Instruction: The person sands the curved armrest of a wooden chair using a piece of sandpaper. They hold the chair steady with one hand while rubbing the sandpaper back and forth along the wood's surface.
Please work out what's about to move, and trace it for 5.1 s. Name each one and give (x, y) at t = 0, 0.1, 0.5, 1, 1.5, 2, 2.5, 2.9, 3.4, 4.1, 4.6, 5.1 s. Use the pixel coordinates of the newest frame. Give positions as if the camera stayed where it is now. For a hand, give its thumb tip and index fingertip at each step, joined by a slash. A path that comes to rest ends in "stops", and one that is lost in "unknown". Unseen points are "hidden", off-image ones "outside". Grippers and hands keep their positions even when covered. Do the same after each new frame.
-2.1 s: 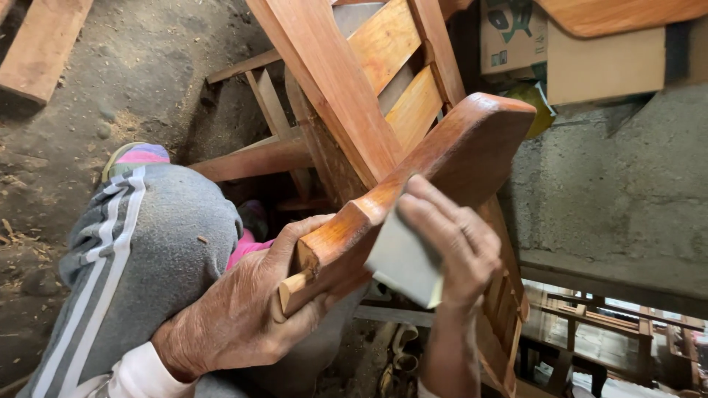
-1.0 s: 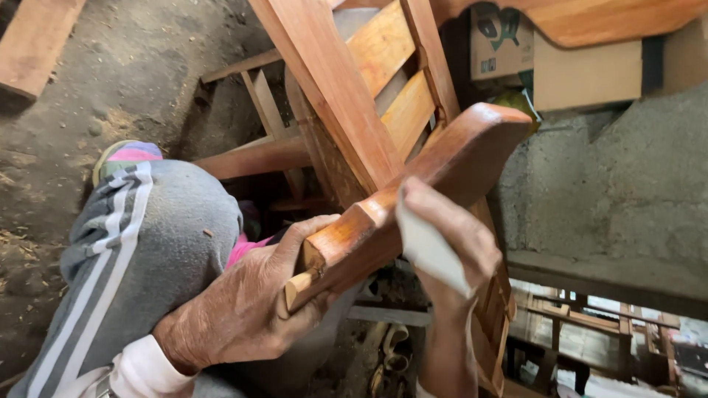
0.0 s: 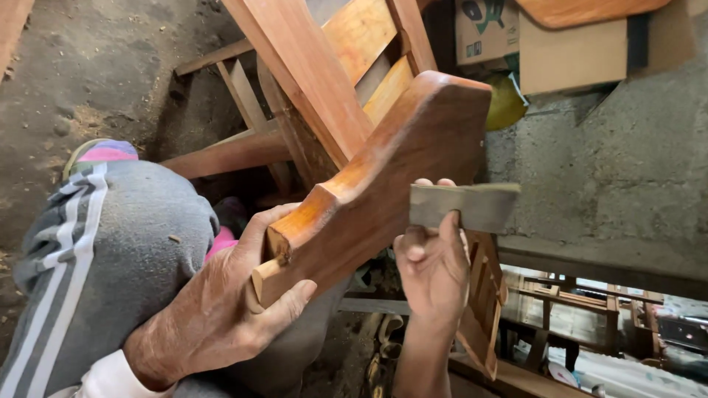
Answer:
grey folded sandpaper: (462, 207) (448, 204) (441, 207) (484, 235) (478, 218) (470, 203) (465, 206) (389, 228) (453, 235) (404, 229) (430, 206) (372, 216)
curved varnished wooden armrest: (382, 186) (382, 186) (380, 182) (383, 180) (388, 188) (390, 189) (389, 188) (391, 187) (392, 193) (394, 192) (392, 198) (387, 192)
left hand: (310, 286)/(300, 212) (308, 287)/(301, 213) (307, 287)/(299, 211) (308, 286)/(299, 210) (310, 296)/(311, 211) (309, 294)/(303, 211) (309, 293)/(305, 212) (307, 298)/(306, 212) (309, 300)/(308, 216) stops
right hand: (454, 218)/(442, 186) (450, 220)/(434, 193) (434, 228)/(427, 224) (453, 244)/(465, 231) (442, 210)/(430, 235) (470, 218)/(461, 207) (467, 232)/(449, 215) (386, 231)/(394, 218) (456, 260)/(499, 253) (407, 245)/(435, 228) (438, 238)/(472, 222) (388, 222)/(366, 202)

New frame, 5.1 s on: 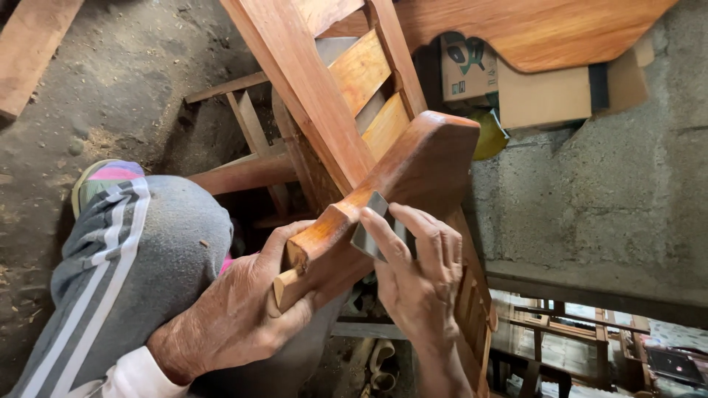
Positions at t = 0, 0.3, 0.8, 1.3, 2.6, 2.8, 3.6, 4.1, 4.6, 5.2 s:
grey folded sandpaper: (374, 227) (371, 216) (363, 218) (336, 201) (344, 182) (343, 181) (332, 181) (329, 212) (336, 180) (334, 149)
curved varnished wooden armrest: (387, 206) (380, 204) (367, 199) (346, 189) (326, 188) (326, 188) (320, 189) (323, 187) (327, 191) (321, 186)
left hand: (324, 298)/(316, 226) (314, 289)/(328, 232) (311, 282)/(306, 224) (302, 267)/(287, 232) (297, 261)/(277, 225) stops
right hand: (387, 233)/(370, 213) (388, 221)/(370, 200) (371, 207)/(353, 193) (346, 188)/(321, 176) (349, 175)/(334, 165) (342, 178)/(334, 167) (340, 169)/(319, 157) (335, 191)/(317, 186) (340, 166)/(321, 158) (339, 138)/(317, 138)

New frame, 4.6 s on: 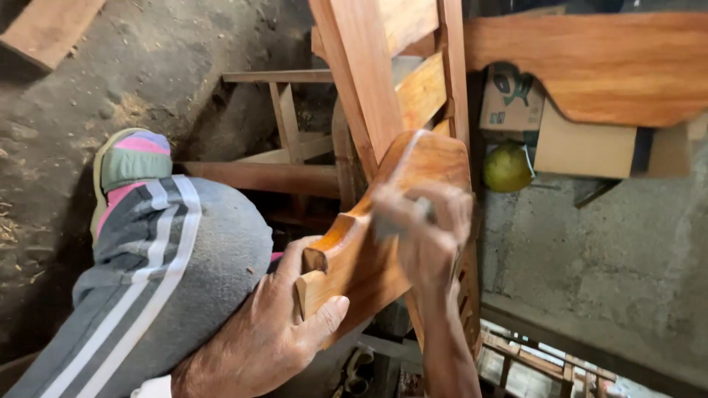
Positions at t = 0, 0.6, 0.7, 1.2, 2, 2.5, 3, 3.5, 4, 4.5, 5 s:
grey folded sandpaper: (394, 219) (400, 188) (381, 216) (414, 188) (384, 231) (407, 205) (385, 248) (395, 201) (384, 221) (403, 190) (389, 230)
right hand: (399, 204)/(383, 193) (405, 177)/(385, 174) (370, 195)/(376, 197) (414, 181)/(399, 178) (395, 213)/(401, 206) (400, 197)/(398, 195) (385, 225)/(390, 224) (397, 189)/(376, 188) (371, 202)/(376, 201) (388, 184)/(399, 181) (377, 211)/(382, 203)

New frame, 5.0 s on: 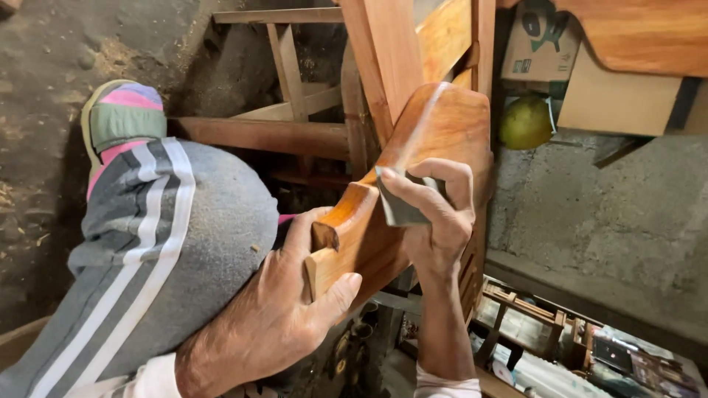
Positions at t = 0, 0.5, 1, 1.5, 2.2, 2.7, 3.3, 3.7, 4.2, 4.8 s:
grey folded sandpaper: (404, 202) (422, 193) (487, 186) (493, 303) (446, 301) (511, 278) (470, 284) (502, 273) (472, 288) (571, 339)
curved varnished wooden armrest: (400, 193) (399, 200) (418, 205) (463, 243) (482, 269) (479, 265) (483, 265) (485, 271) (488, 282) (522, 325)
left hand: (356, 278)/(329, 220) (352, 285)/(329, 229) (367, 287)/(356, 208) (379, 331)/(390, 239) (368, 346)/(405, 266) (368, 346)/(404, 259) (373, 351)/(407, 270) (370, 354)/(410, 274) (374, 362)/(419, 286) (391, 393)/(437, 326)
right hand: (390, 180)/(397, 172) (407, 180)/(411, 170) (471, 170)/(477, 160) (482, 287)/(485, 278) (434, 262)/(471, 276) (506, 254)/(527, 252) (473, 273)/(474, 280) (487, 258)/(501, 269) (474, 264)/(476, 282) (561, 328)/(561, 323)

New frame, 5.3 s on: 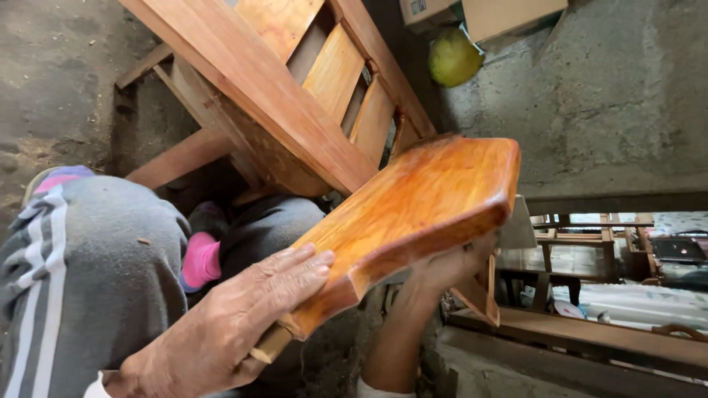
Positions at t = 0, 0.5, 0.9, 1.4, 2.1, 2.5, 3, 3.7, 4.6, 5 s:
grey folded sandpaper: (517, 226) (512, 214) (431, 197) (314, 210) (212, 189) (222, 228) (233, 233) (226, 191) (236, 198) (218, 228)
curved varnished wooden armrest: (409, 216) (402, 202) (364, 168) (319, 125) (239, 114) (228, 122) (231, 124) (220, 128) (207, 134) (211, 137)
left hand: (289, 331)/(320, 273) (281, 349)/(309, 299) (270, 295)/(282, 225) (264, 260)/(220, 185) (214, 243)/(194, 181) (221, 249)/(185, 181) (215, 264)/(196, 189) (207, 261)/(191, 188) (191, 262)/(183, 189) (203, 261)/(181, 189)
right hand: (494, 219)/(506, 190) (501, 188)/(491, 142) (441, 207)/(447, 174) (311, 204)/(307, 185) (227, 181)/(213, 160) (215, 208)/(197, 200) (218, 204)/(222, 204) (213, 201)/(197, 189) (238, 181)/(226, 181) (202, 205)/(183, 201)

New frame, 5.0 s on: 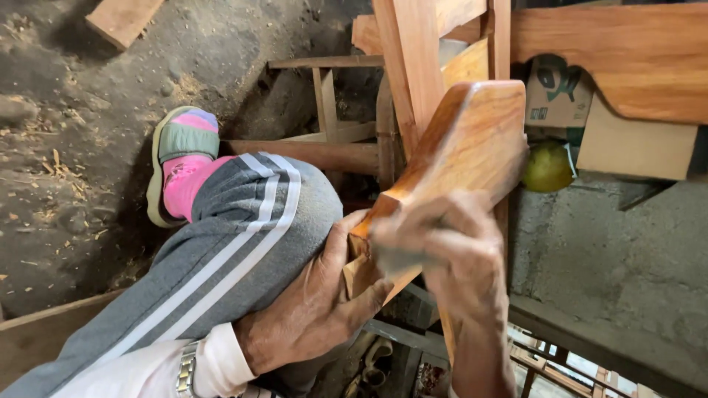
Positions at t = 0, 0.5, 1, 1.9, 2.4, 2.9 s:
grey folded sandpaper: (398, 255) (506, 152) (463, 183) (512, 136) (446, 224) (378, 317)
curved varnished wooden armrest: (440, 186) (441, 187) (445, 184) (452, 183) (464, 183) (473, 193)
left hand: (393, 283)/(375, 206) (389, 283)/(367, 211) (380, 275)/(360, 203) (386, 255)/(358, 188) (378, 254)/(362, 192) (362, 256)/(370, 203)
right hand: (389, 228)/(384, 221) (501, 155)/(504, 145) (458, 186)/(465, 171) (507, 145)/(506, 141) (494, 223)/(466, 213) (375, 261)/(394, 267)

